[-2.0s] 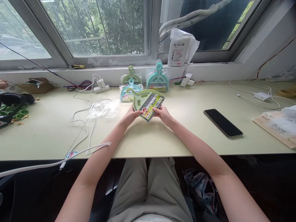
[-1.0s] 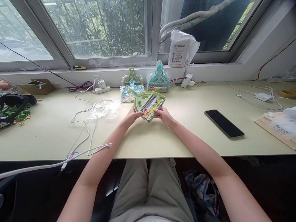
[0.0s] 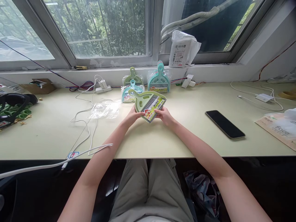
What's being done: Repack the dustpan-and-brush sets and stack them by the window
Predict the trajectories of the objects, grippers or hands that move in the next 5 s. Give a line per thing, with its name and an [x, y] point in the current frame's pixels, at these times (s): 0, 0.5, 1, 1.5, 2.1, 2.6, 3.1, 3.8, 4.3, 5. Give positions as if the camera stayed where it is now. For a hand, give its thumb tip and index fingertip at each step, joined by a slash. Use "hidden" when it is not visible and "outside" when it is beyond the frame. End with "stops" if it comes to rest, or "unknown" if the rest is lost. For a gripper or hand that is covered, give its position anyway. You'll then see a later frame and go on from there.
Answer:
left hand: [146, 114]/[144, 103] [146, 114]/[144, 103] [146, 114]/[144, 103] [146, 114]/[144, 103] [136, 105]/[137, 102] [142, 113]/[140, 104] [143, 112]/[140, 104] [143, 110]/[141, 104] stops

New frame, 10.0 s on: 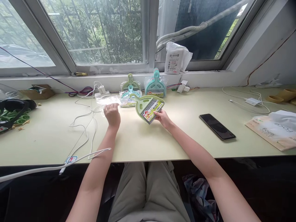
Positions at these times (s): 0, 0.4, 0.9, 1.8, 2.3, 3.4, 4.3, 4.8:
green dustpan-and-brush set: [149, 107] [151, 108] [146, 113] [147, 111] [146, 109] [147, 104] stops
clear plastic bag: [109, 101] [128, 108] [128, 108] [129, 101] [132, 97] [143, 96] [146, 97] [147, 98]
left hand: [115, 109]/[120, 105] [126, 111]/[126, 108] [122, 110]/[123, 108] [129, 109]/[131, 106] [135, 109]/[133, 104] [146, 115]/[144, 105] [142, 111]/[136, 102] [144, 112]/[144, 107]

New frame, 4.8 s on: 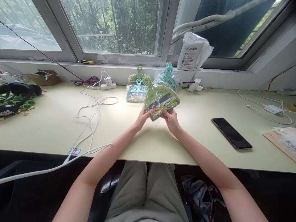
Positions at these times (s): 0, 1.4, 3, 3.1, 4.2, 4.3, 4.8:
green dustpan-and-brush set: [160, 100] [160, 100] [153, 107] [153, 107] [158, 106] [159, 104] [159, 102]
clear plastic bag: [159, 94] [160, 97] [153, 106] [153, 106] [158, 105] [159, 104] [159, 102]
right hand: [163, 109]/[163, 106] [163, 107]/[162, 107] [167, 108]/[168, 108] stops

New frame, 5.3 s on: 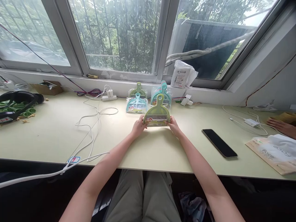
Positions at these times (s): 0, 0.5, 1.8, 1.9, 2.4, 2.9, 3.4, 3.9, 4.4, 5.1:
green dustpan-and-brush set: [157, 114] [158, 113] [163, 101] stops
clear plastic bag: [157, 113] [158, 113] [163, 100] stops
light blue dustpan: [137, 105] [137, 105] [137, 105] [137, 105] [137, 105] [137, 105] [136, 106] [147, 119] [146, 115] [153, 121]
light blue hand brush: [137, 104] [137, 104] [137, 104] [137, 104] [137, 104] [137, 104] [136, 104] [146, 118] [146, 114] [152, 120]
colorful paper label: [136, 110] [136, 110] [136, 110] [136, 110] [136, 110] [136, 110] [136, 110] [149, 125] [151, 121] [159, 126]
clear plastic bag: [137, 104] [137, 104] [137, 104] [137, 104] [137, 104] [137, 104] [136, 105] [147, 119] [146, 115] [153, 122]
left hand: [149, 123]/[147, 118] [145, 121]/[145, 118] [137, 117]/[140, 113] [137, 118]/[140, 113] [137, 118]/[141, 117] [136, 117]/[140, 116] [129, 114]/[130, 111] [141, 118]/[141, 117] [141, 118]/[137, 111] [146, 124]/[147, 121]
right hand: [164, 121]/[167, 119] [163, 122]/[165, 117] [168, 106]/[170, 105] [167, 106]/[170, 104] [166, 105]/[171, 103] [165, 104]/[169, 100] [142, 111]/[147, 106] [157, 124]/[155, 117] [154, 126]/[153, 127] [161, 120]/[164, 118]

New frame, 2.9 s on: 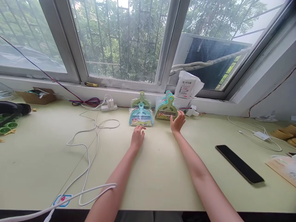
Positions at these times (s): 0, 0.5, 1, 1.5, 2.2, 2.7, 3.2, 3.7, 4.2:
light blue dustpan: [141, 117] [141, 117] [155, 135] [155, 130] [164, 138] [163, 138] [159, 148] [168, 136] [165, 137]
light blue hand brush: [141, 116] [141, 116] [154, 133] [154, 129] [162, 137] [161, 137] [158, 147] [167, 135] [164, 135]
colorful paper label: [141, 123] [141, 123] [159, 142] [161, 138] [173, 145] [173, 144] [173, 153] [177, 142] [175, 144]
clear plastic bag: [141, 117] [141, 117] [155, 135] [155, 130] [164, 139] [156, 136] [142, 147] [111, 136] [115, 134]
left hand: [142, 132]/[146, 130] [134, 128]/[135, 124] [150, 134]/[148, 131] [149, 134]/[144, 125] [157, 143]/[157, 137] [149, 137]/[147, 129] [147, 131]/[145, 131] [115, 125]/[110, 122] [145, 128]/[132, 120]
right hand: [172, 116]/[177, 112] [147, 124]/[152, 118] [166, 140]/[164, 132] [164, 143]/[163, 145] [173, 137]/[175, 133] [174, 136]/[174, 131] [168, 144]/[166, 136] [178, 135]/[179, 132] [175, 136]/[176, 133]

